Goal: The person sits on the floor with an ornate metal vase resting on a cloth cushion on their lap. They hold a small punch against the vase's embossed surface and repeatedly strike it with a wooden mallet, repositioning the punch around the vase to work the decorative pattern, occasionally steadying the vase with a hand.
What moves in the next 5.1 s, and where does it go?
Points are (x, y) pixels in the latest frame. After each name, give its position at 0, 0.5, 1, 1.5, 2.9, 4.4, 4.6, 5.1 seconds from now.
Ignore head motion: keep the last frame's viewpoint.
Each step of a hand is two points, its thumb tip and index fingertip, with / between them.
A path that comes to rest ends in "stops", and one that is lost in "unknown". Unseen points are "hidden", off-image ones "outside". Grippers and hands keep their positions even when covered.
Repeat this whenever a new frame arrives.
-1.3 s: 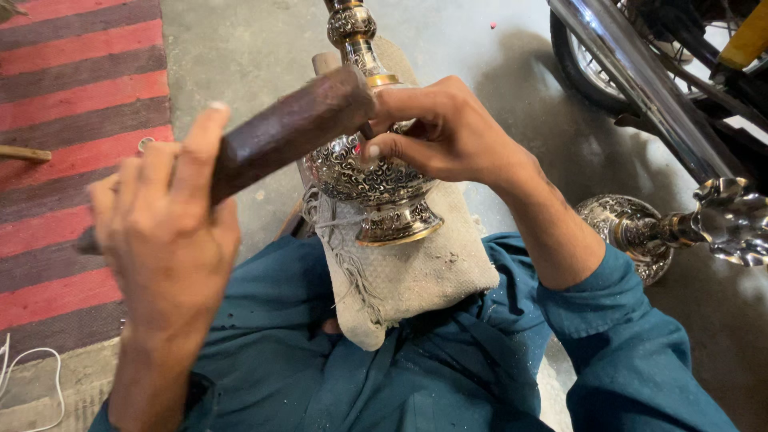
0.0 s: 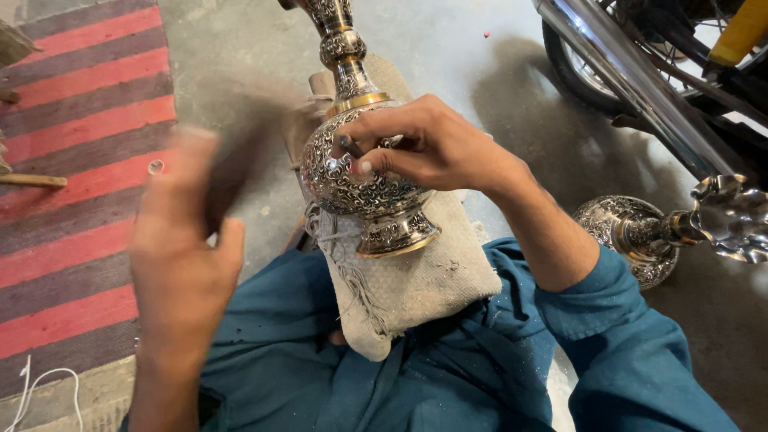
dark wooden mallet: (234, 168) (223, 184) (259, 179) (192, 167) (219, 164) (239, 152) (188, 126) (237, 154)
small metal punch with red tape: (352, 149) (356, 142) (355, 149) (352, 144) (353, 130) (348, 142) stops
left hand: (229, 217)/(204, 137) (245, 236)/(210, 188) (233, 234)/(219, 148) (235, 214)/(184, 162) (205, 217)/(187, 137) (217, 188)/(214, 111) (220, 183)/(151, 94) (220, 193)/(213, 122)
right hand: (363, 168)/(339, 133) (363, 164)/(348, 127) (363, 163)/(343, 135) (359, 165)/(344, 131) (356, 153)/(338, 121) stops

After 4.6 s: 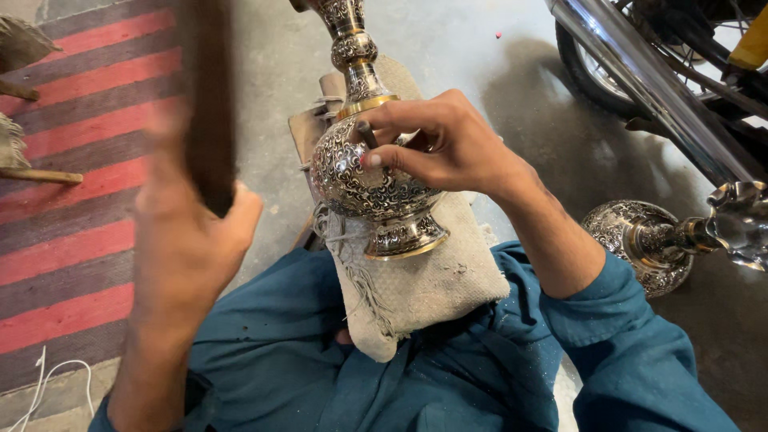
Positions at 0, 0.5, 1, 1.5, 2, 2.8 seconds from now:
dark wooden mallet: (210, 126) (258, 155) (239, 141) (253, 162) (275, 260) (286, 332)
small metal punch with red tape: (367, 139) (370, 143) (369, 141) (374, 143) (484, 97) (432, 163)
left hand: (240, 184)/(174, 93) (239, 194)/(236, 122) (249, 188)/(210, 103) (225, 190)/(226, 114) (278, 303)/(250, 261) (347, 326)/(308, 307)
right hand: (372, 160)/(358, 125) (373, 160)/(358, 126) (374, 160)/(356, 133) (378, 161)/(353, 126) (475, 102)/(467, 83) (432, 185)/(421, 167)

